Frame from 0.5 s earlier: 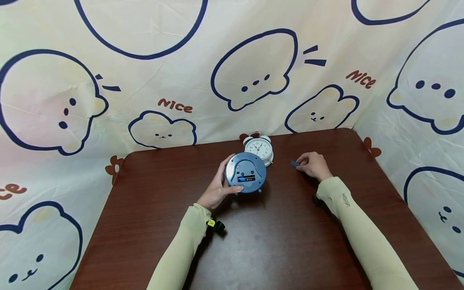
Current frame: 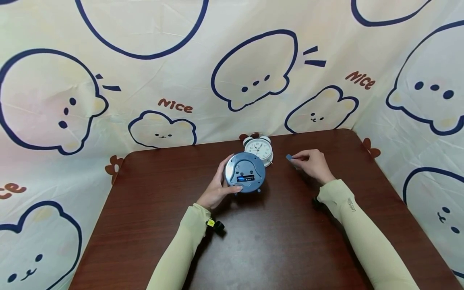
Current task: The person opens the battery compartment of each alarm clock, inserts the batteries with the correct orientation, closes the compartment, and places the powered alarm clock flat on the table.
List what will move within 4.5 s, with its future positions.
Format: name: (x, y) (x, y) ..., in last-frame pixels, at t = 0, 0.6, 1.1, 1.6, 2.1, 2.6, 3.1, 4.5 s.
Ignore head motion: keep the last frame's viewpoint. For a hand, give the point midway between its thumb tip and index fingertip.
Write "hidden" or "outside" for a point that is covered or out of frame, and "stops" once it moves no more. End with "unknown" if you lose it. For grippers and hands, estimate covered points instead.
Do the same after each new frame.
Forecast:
small blue battery cover: (291, 159) (283, 158) (275, 159) (271, 163) (272, 163) (269, 166) (258, 172) (248, 174)
right hand: (286, 160) (278, 155) (271, 158) (268, 164) (269, 164) (266, 168) (254, 175) (245, 178)

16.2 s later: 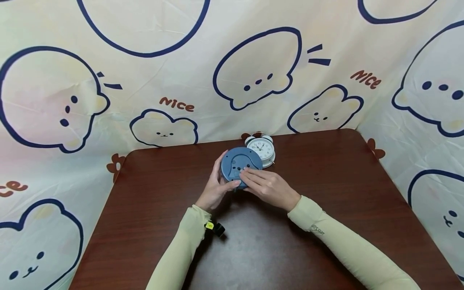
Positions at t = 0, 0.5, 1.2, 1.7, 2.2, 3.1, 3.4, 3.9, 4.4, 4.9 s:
right hand: (238, 183) (238, 184) (237, 174) (236, 173) (236, 172) (233, 180) (235, 177) (240, 175) (243, 173) (248, 170)

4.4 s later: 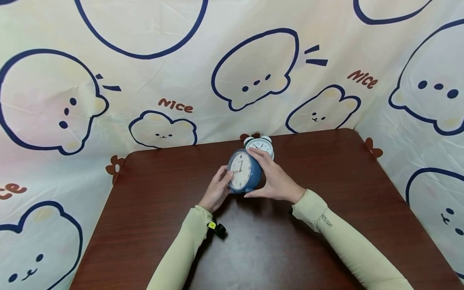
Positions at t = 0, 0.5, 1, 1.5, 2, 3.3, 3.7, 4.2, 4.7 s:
blue round alarm clock: (244, 172) (244, 169) (243, 170) (238, 166) (230, 158) (224, 154) stops
left hand: (229, 169) (228, 174) (227, 174) (223, 170) (215, 162) (211, 157) stops
right hand: (242, 173) (247, 170) (247, 172) (242, 167) (234, 159) (227, 154) stops

